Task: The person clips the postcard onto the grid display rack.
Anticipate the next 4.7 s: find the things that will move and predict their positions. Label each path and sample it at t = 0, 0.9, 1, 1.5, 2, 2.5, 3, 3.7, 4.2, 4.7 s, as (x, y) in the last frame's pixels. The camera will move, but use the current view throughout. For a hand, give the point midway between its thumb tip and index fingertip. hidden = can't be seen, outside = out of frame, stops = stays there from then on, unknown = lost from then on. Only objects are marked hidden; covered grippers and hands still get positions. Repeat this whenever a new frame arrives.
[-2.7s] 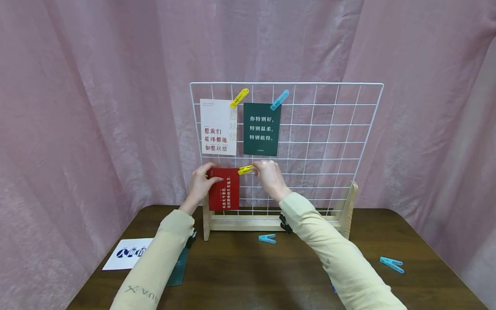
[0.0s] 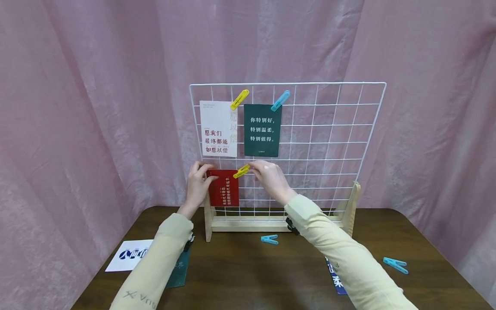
white postcard with blue lettering: (131, 255) (131, 255) (131, 255) (131, 255) (131, 255) (131, 255) (143, 254) (145, 254) stops
left hand: (215, 171) (198, 180) (196, 184) (187, 214) (163, 226) (143, 236) (135, 239) (137, 244) (138, 245) (133, 239)
right hand: (246, 168) (283, 180) (287, 182) (294, 200) (284, 220) (277, 232) (273, 236) stops

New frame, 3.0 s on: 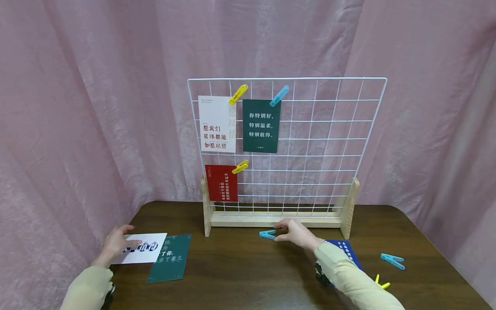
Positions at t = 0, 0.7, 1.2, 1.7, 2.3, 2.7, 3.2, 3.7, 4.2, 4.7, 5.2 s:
white postcard with blue lettering: (139, 248) (142, 247) (144, 249) (145, 246) (146, 241) (148, 236) (153, 234) (159, 228) (176, 220) (201, 218) (222, 210)
blue clothespin: (267, 234) (267, 234) (268, 234) (268, 234) (268, 234) (269, 234) (271, 229) (273, 225) (276, 221) (282, 215) (287, 207)
left hand: (135, 234) (137, 238) (137, 240) (133, 234) (136, 224) (137, 220) (141, 215) (143, 211) (159, 204) (185, 195) (204, 189)
right hand: (271, 232) (268, 233) (269, 233) (268, 233) (267, 234) (268, 234) (270, 228) (273, 224) (276, 220) (281, 214) (288, 207)

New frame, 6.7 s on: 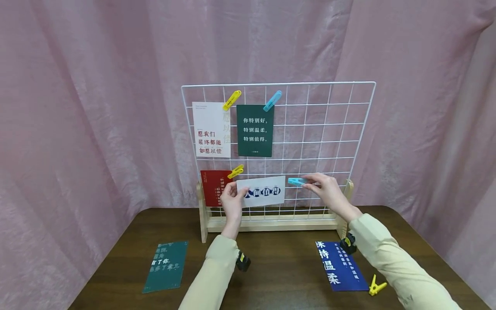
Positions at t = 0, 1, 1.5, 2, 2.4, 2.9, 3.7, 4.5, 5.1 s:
blue clothespin: (297, 182) (293, 171) (290, 170) stops
left hand: (243, 185) (246, 179) (246, 179) (246, 178) (248, 178) (247, 178) (237, 180) (208, 183) (182, 212)
right hand: (300, 182) (298, 168) (294, 168) (294, 169) (291, 171) (288, 172) (295, 170) (337, 188) (355, 222)

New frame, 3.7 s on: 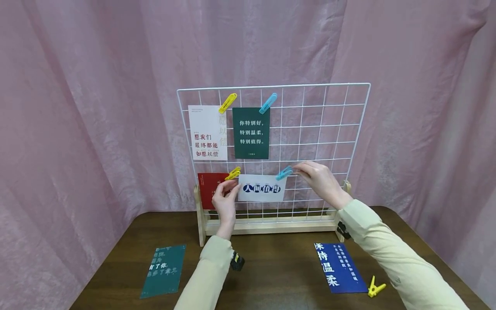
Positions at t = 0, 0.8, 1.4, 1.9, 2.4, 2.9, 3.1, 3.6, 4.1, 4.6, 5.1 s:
dark green postcard: (164, 270) (164, 270) (164, 270) (164, 270) (164, 270) (164, 269) (164, 271) (163, 270) (163, 268) (160, 253) (159, 236)
yellow clothespin: (375, 288) (375, 288) (375, 288) (375, 288) (375, 288) (375, 288) (373, 288) (370, 284) (373, 283) (378, 276) (367, 250)
left hand: (234, 182) (205, 186) (179, 215) (164, 241) (162, 249) (163, 252) (163, 253) (162, 253) (161, 248) (156, 231) (152, 214)
right hand: (292, 171) (334, 189) (353, 223) (373, 254) (378, 270) (373, 279) (373, 281) (371, 279) (376, 279) (379, 270) (369, 245)

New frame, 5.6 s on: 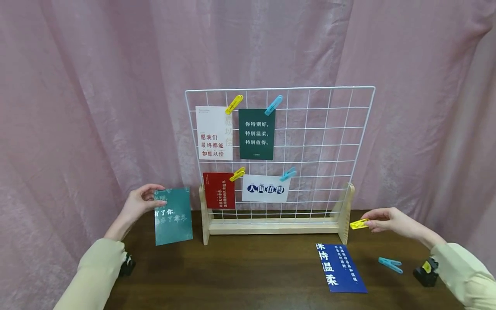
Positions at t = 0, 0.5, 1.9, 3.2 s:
dark green postcard: (173, 216) (195, 198) (285, 152) (307, 132)
yellow clothespin: (359, 224) (358, 195) (330, 137) (339, 110)
left hand: (164, 195) (182, 176) (276, 133) (298, 112)
right hand: (362, 220) (363, 192) (335, 136) (344, 105)

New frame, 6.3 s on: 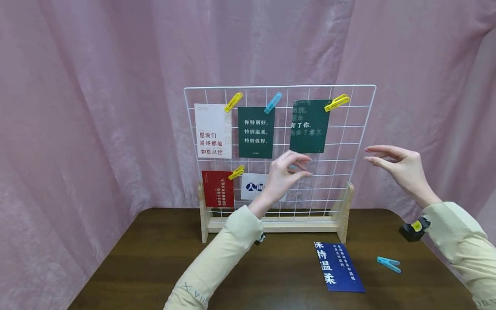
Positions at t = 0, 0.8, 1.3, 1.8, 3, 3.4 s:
blue clothespin: (388, 263) (388, 263) (388, 263) (388, 262) (388, 262) (386, 254)
left hand: (307, 167) (322, 225) (324, 239) (326, 244) (319, 252) (319, 243)
right hand: (366, 154) (383, 230) (385, 251) (388, 256) (388, 264) (385, 253)

